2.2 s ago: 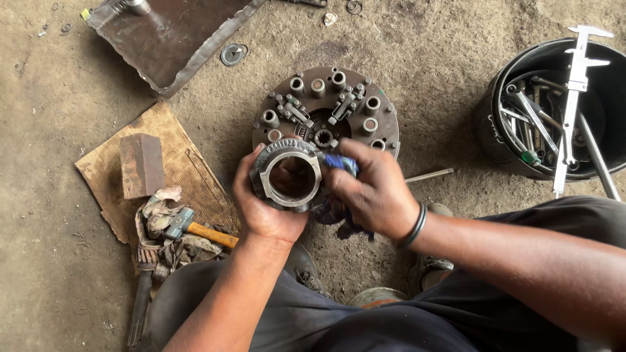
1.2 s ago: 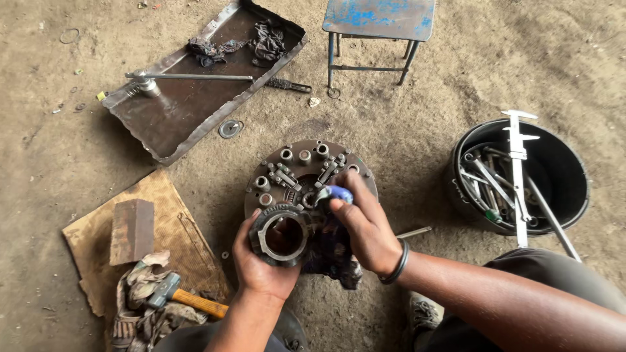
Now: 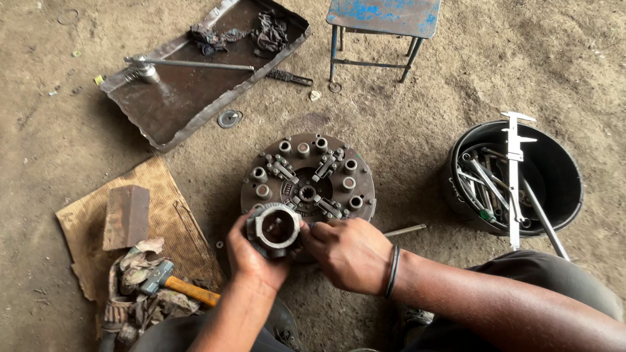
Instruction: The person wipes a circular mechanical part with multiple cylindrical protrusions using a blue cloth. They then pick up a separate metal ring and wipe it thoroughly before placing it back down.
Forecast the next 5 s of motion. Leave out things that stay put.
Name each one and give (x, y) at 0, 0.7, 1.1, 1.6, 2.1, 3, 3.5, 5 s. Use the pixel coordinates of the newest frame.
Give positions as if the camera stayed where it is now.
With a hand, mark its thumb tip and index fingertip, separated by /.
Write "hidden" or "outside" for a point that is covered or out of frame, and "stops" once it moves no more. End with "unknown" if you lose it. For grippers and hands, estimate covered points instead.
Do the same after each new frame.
metal ring-shaped bearing sleeve: (275, 229) (268, 218) (274, 223) (282, 228) (257, 220) (263, 223) (262, 222) (283, 200)
dark blue patterned cloth: hidden (331, 255) (340, 250) (336, 272) (335, 296) (328, 258) (331, 259) (323, 215)
left hand: (248, 210)/(271, 204) (235, 191)/(271, 183) (240, 195)/(276, 187) (246, 198)/(282, 190) (221, 195)/(263, 182) (227, 196)/(267, 186) (224, 196)/(262, 182) (256, 199)/(279, 185)
right hand: (320, 256)/(299, 229) (323, 252)/(314, 234) (323, 225)/(326, 225) (310, 235)/(304, 242) (321, 276)/(321, 253) (326, 264)/(298, 220) (326, 267)/(301, 219) (317, 230)/(301, 195)

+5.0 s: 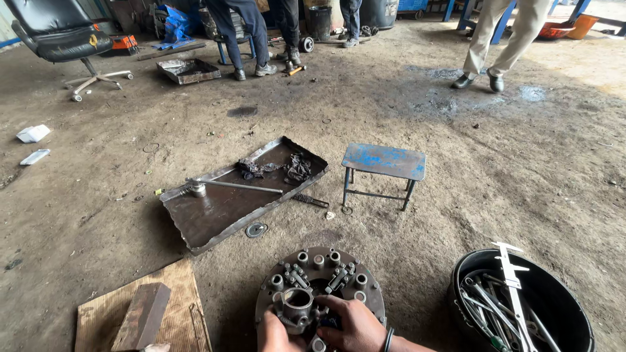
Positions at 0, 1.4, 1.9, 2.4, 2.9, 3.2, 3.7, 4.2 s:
metal ring-shaped bearing sleeve: (294, 308) (306, 315) (296, 311) (265, 291) (272, 294) (280, 303) (282, 305) (279, 301)
dark blue patterned cloth: (331, 322) (341, 347) outside outside outside outside outside outside
left hand: (271, 303)/(293, 294) (276, 305)/(298, 297) (276, 294)/(287, 287) (244, 284)/(268, 273) (246, 282)/(270, 273) (257, 288)/(277, 280) stops
right hand: (323, 336)/(314, 300) (325, 305)/(322, 309) (319, 344)/(309, 337) (321, 341)/(320, 337) (314, 343)/(308, 300) (312, 342)/(307, 286) (315, 348)/(306, 295) (318, 345)/(311, 291)

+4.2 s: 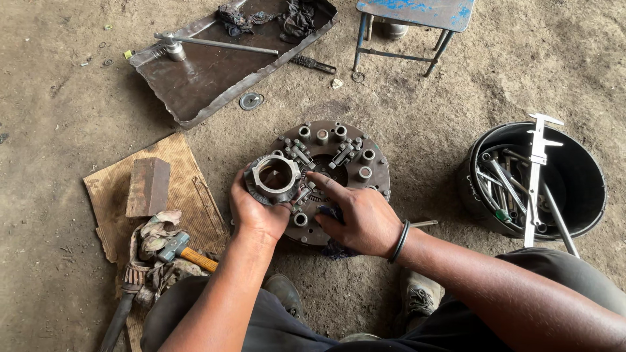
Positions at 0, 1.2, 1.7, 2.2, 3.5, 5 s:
metal ring-shaped bearing sleeve: (274, 179) (283, 183) (283, 183) (283, 182) (284, 167) hidden
dark blue patterned cloth: (335, 241) (334, 232) (334, 234) (334, 235) (361, 215) (348, 202)
left hand: (245, 167)/(270, 156) (255, 168)/(278, 161) (254, 169)/(278, 160) (254, 168)/(277, 159) (259, 164)/(278, 150) unknown
right hand: (321, 222)/(310, 168) (327, 224)/(312, 166) (326, 225)/(307, 173) (326, 224)/(307, 180) (345, 179)/(339, 181) (336, 180)/(333, 180)

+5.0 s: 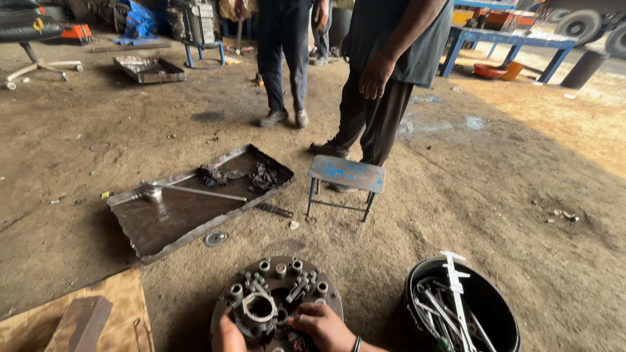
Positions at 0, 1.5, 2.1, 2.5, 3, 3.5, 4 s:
dark blue patterned cloth: (301, 342) outside outside outside outside stops
right hand: (291, 319)/(289, 320) (284, 324)/(281, 325) (283, 324)/(287, 327) (308, 303)/(302, 303) (303, 300)/(296, 304) (305, 300)/(299, 301) (304, 304)/(303, 305)

